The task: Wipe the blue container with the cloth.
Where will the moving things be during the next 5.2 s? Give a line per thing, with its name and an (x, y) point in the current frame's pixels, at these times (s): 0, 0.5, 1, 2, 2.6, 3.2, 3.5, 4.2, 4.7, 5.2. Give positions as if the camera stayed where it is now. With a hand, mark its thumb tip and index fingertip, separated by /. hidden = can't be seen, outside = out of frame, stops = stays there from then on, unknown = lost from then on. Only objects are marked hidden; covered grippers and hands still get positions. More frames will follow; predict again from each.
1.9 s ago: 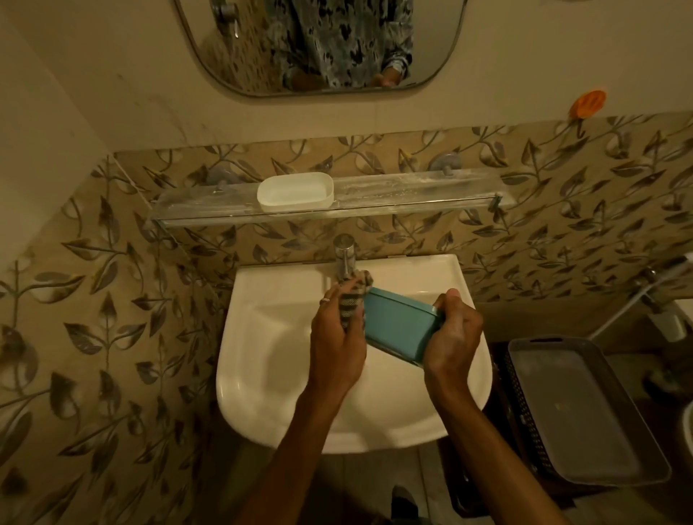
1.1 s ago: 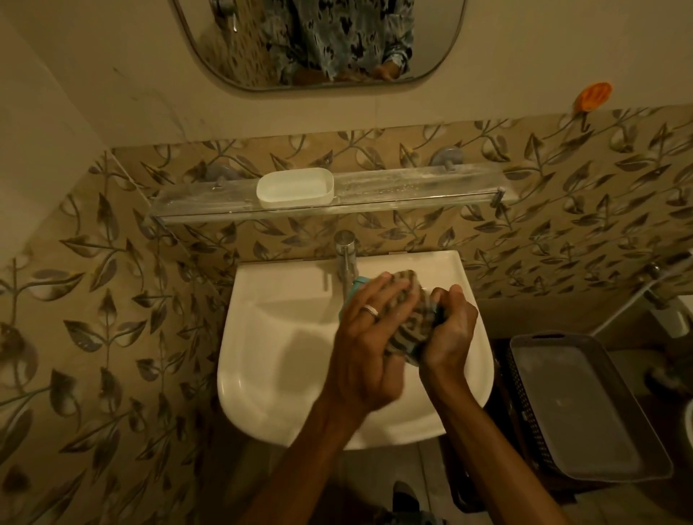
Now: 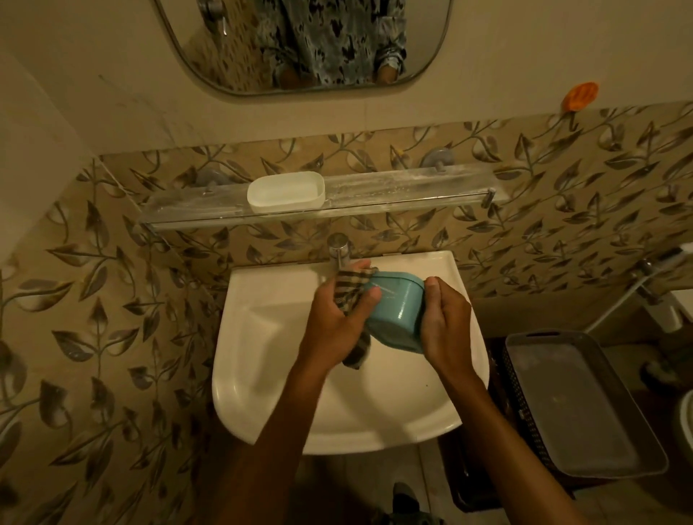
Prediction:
blue plastic container: (394, 311) (410, 313) (412, 308) (404, 326) (420, 309) (426, 306) (419, 324) (420, 321) (423, 333) (414, 306)
striped cloth: (353, 303) (384, 297) (377, 304) (334, 299) (419, 338) (403, 341) (407, 292) (389, 310) (409, 293) (421, 328)
left hand: (380, 287)/(372, 260) (386, 294)/(383, 258) (372, 290)/(367, 265) (319, 274)/(327, 276) (402, 375)/(428, 323) (394, 367)/(411, 315) (397, 310)/(407, 255) (387, 325)/(392, 275) (406, 301)/(409, 259) (435, 354)/(440, 301)
right hand: (436, 277)/(418, 301) (450, 271)/(423, 301) (457, 270)/(426, 294) (444, 289)/(408, 293) (452, 285)/(423, 286) (464, 275)/(434, 274) (444, 286)/(416, 283) (453, 287)/(426, 284) (447, 294)/(418, 292) (445, 289)/(416, 290)

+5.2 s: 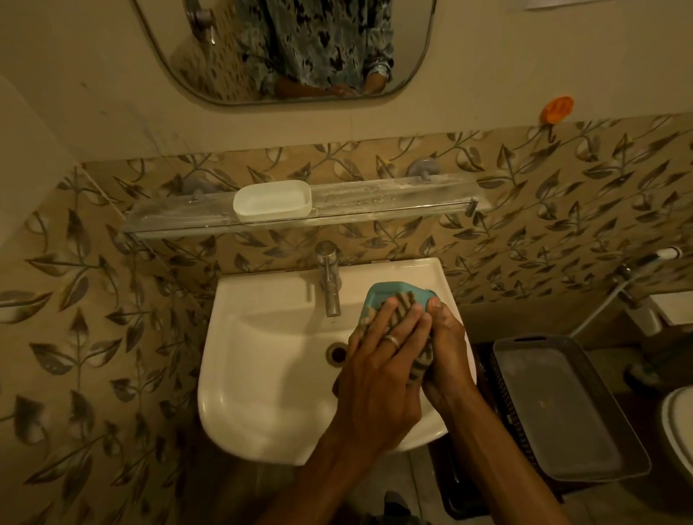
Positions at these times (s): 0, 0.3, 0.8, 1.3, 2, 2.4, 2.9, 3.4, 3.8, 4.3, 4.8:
blue plastic container: (401, 314) (397, 342) (387, 333) (348, 350) (389, 318) (399, 339) (384, 327) (404, 319) (387, 319) (402, 324) (406, 317)
striped cloth: (407, 336) (378, 297) (352, 397) (314, 416) (298, 342) (379, 301) (403, 351) (398, 295) (391, 310) (398, 316) (424, 355)
left hand: (420, 362)/(425, 309) (387, 291)/(387, 265) (397, 374)/(367, 330) (334, 406)/(323, 347) (286, 324)/(312, 314) (385, 326)/(385, 289) (391, 374)/(423, 370) (390, 296)/(382, 276) (390, 327)/(386, 310) (405, 321)/(408, 293) (418, 353)/(419, 351)
right hand: (431, 297)/(403, 298) (421, 298)/(400, 301) (406, 300)/(394, 304) (401, 314)/(399, 300) (430, 317)/(387, 307) (416, 339)/(381, 313) (411, 322)/(374, 318) (422, 309)/(391, 303) (409, 318)/(379, 308) (422, 313)/(394, 303) (433, 312)/(404, 302)

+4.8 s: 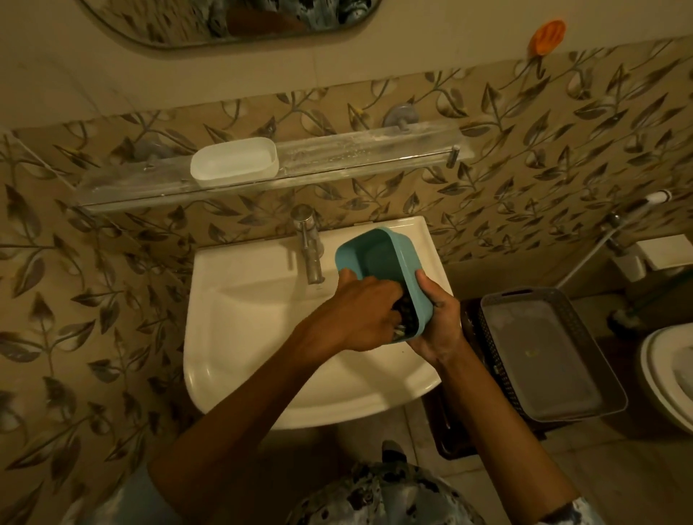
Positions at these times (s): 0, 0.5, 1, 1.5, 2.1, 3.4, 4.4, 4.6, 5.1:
blue plastic container: (384, 279) (390, 303) (386, 287) (376, 328) (381, 298) (374, 325) (391, 283) (406, 273) (406, 281)
striped cloth: (403, 317) (370, 285) (404, 325) (364, 352) (355, 361) (361, 389) (353, 315) (301, 283) (277, 226)
left hand: (397, 315)/(397, 314) (353, 238)/(400, 262) (415, 346)/(418, 339) (330, 348)/(362, 325) (387, 338)/(404, 319) (372, 388)/(404, 351) (332, 327)/(364, 318) (281, 297)/(302, 285) (268, 237)/(269, 235)
right hand: (411, 272)/(383, 264) (396, 289)/(387, 271) (411, 273)/(390, 260) (382, 301)/(359, 316) (400, 285)/(387, 264) (377, 298)/(361, 281) (396, 250)/(376, 252) (417, 242)/(397, 244) (424, 249)/(402, 251)

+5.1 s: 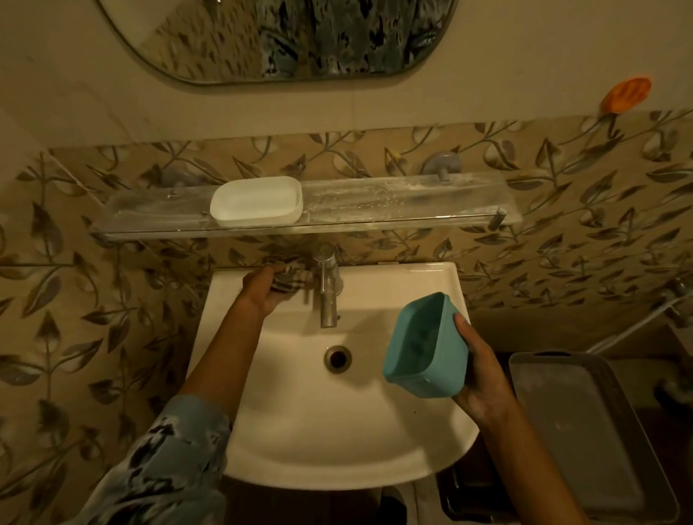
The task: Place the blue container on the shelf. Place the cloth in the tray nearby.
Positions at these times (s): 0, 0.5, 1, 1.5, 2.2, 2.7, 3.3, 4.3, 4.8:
blue plastic container: (427, 346) (406, 318) (370, 250) (352, 168) (352, 183) stops
striped cloth: (290, 278) (282, 297) (282, 297) (282, 297) (282, 297) (288, 283) (275, 312) (329, 456) (343, 463)
left hand: (286, 271)/(287, 268) (287, 320)/(290, 308) (337, 277)/(311, 240) (327, 195)/(304, 141) (297, 206)/(279, 178) (307, 317)/(288, 284) (259, 305)/(273, 299) (307, 404)/(326, 369) (382, 409)/(375, 394)
right hand: (452, 317)/(426, 313) (434, 317)/(420, 299) (388, 270)/(410, 219) (372, 202)/(384, 141) (376, 218)/(406, 167) (354, 343)/(358, 316) (339, 351)/(344, 335) (351, 388)/(344, 396) (372, 398)/(370, 395)

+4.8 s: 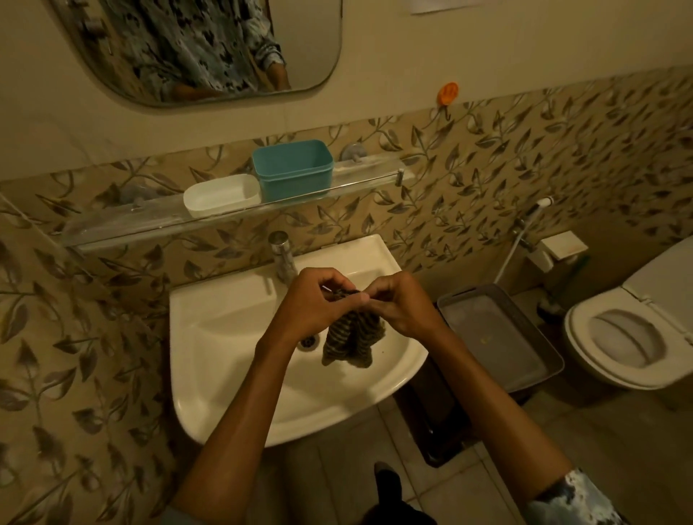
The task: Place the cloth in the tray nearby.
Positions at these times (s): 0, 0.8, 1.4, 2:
striped cloth: (352, 330) (431, 252) (503, 224) (500, 271)
left hand: (365, 295)/(358, 290) (434, 184)/(435, 199) (472, 190)/(480, 188) (477, 261)/(478, 264)
right hand: (355, 301)/(353, 301) (425, 267)/(418, 256) (521, 217)/(517, 220) (520, 260)/(517, 261)

